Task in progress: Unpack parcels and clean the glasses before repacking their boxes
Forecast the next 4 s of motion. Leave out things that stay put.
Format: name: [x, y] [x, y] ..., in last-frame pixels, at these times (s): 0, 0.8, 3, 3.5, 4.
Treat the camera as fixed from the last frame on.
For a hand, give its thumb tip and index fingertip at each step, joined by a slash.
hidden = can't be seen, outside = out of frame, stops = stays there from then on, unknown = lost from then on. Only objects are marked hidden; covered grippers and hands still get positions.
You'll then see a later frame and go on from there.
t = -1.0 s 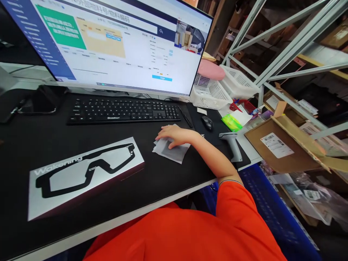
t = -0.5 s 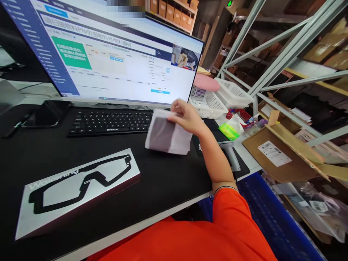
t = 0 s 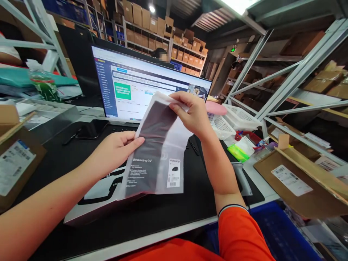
translucent plastic pouch with dark item: [156, 149] [124, 147] [15, 170] [35, 183] [54, 196]
white and red glasses box: [101, 197] [101, 197] [169, 170] [168, 160] [149, 167]
left hand: [150, 138]/[145, 145] [116, 143]/[112, 142] [77, 153]/[79, 164] unknown
right hand: [171, 103]/[165, 103] [167, 122]/[165, 129] [185, 182]/[180, 154] [192, 178]/[185, 153] [173, 195]/[174, 154]

